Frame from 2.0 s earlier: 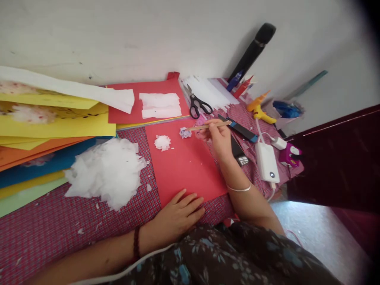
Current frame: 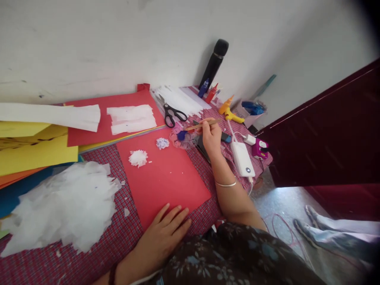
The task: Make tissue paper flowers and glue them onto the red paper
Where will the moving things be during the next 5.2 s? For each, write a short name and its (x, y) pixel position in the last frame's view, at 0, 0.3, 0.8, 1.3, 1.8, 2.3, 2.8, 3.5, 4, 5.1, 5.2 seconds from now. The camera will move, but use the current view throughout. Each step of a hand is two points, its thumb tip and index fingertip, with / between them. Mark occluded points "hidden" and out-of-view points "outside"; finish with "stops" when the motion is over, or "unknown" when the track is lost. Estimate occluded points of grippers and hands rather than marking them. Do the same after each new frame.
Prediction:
thin wooden stick: (202, 125) (199, 126) (168, 142) (155, 146) (152, 149) (200, 125) (197, 127) (165, 147) (163, 145) (198, 126) (199, 126)
right hand: (203, 118)/(200, 124) (198, 122)/(196, 126) (170, 137)/(167, 139) (155, 144)/(153, 146) (153, 147)/(150, 149) (201, 120)/(198, 124) (197, 123)/(194, 126) (164, 145)/(160, 147) (161, 144)/(158, 146) (198, 123)/(195, 126) (199, 123)/(195, 125)

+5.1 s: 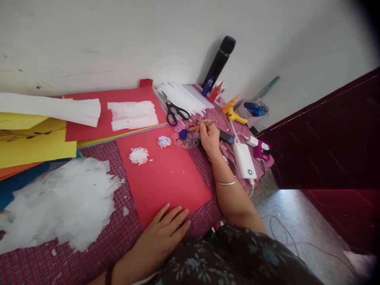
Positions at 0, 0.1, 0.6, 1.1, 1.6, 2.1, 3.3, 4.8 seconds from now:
thin wooden stick: (201, 126) (202, 125) (174, 142) (165, 147) (179, 136) (201, 127) (162, 151) (199, 124)
right hand: (201, 122)/(198, 125) (202, 122)/(198, 125) (175, 137)/(173, 141) (163, 144)/(161, 148) (177, 133)/(175, 136) (201, 122)/(198, 125) (159, 150)/(157, 152) (199, 121)/(198, 122)

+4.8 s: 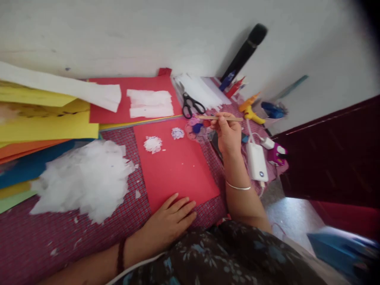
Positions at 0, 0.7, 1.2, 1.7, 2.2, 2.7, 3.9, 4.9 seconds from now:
thin wooden stick: (218, 118) (222, 118) (311, 90) (181, 137) (174, 141) (169, 144) (213, 122) (180, 127)
right hand: (220, 115)/(217, 116) (217, 118)/(217, 120) (316, 87)/(312, 91) (184, 132)/(179, 136) (172, 138)/(168, 142) (166, 142)/(162, 146) (215, 117)/(211, 121) (179, 121)/(175, 128)

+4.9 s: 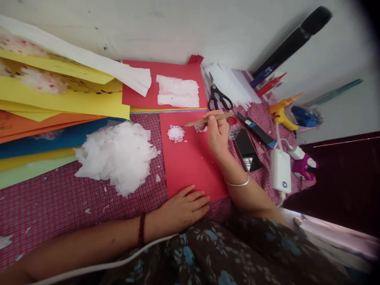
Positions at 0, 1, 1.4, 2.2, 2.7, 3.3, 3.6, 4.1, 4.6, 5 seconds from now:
thin wooden stick: (209, 119) (193, 125) (246, 112) (249, 115) (203, 129) (194, 134) (193, 134) (196, 128) (257, 114) (254, 114)
right hand: (211, 113)/(203, 119) (194, 122)/(190, 127) (247, 104)/(239, 112) (251, 106)/(245, 113) (205, 126)/(200, 128) (193, 132)/(189, 134) (194, 131)/(190, 134) (196, 128)/(191, 128) (260, 107)/(254, 113) (256, 107)/(250, 113)

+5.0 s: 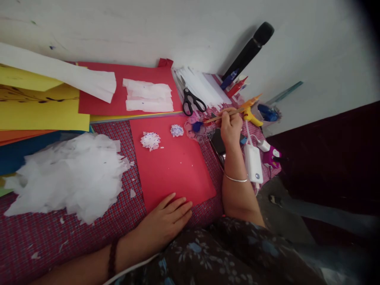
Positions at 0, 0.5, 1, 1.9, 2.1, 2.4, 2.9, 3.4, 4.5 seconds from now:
thin wooden stick: (223, 116) (227, 115) (215, 118) (172, 134) (174, 134) (193, 124) (215, 117) (179, 130) (171, 135)
right hand: (224, 109)/(220, 115) (227, 108)/(222, 115) (217, 110)/(213, 116) (172, 132)/(168, 135) (173, 131)/(168, 134) (193, 120)/(189, 124) (215, 111)/(214, 118) (179, 128)/(175, 130) (170, 134)/(166, 135)

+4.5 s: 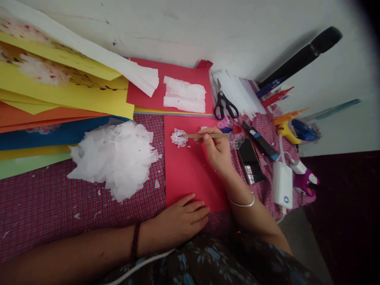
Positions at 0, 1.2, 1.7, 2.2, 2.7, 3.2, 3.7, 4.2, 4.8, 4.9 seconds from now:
thin wooden stick: (205, 135) (208, 135) (210, 135) (256, 124) (251, 124) (215, 136) (200, 140) (202, 138) (208, 138) (206, 138)
right hand: (205, 135)/(199, 135) (207, 133)/(202, 135) (211, 131)/(206, 134) (262, 118)/(251, 123) (252, 119)/(246, 125) (212, 136)/(207, 136) (198, 141)/(193, 138) (200, 141)/(195, 137) (207, 137)/(201, 135) (204, 137)/(198, 136)

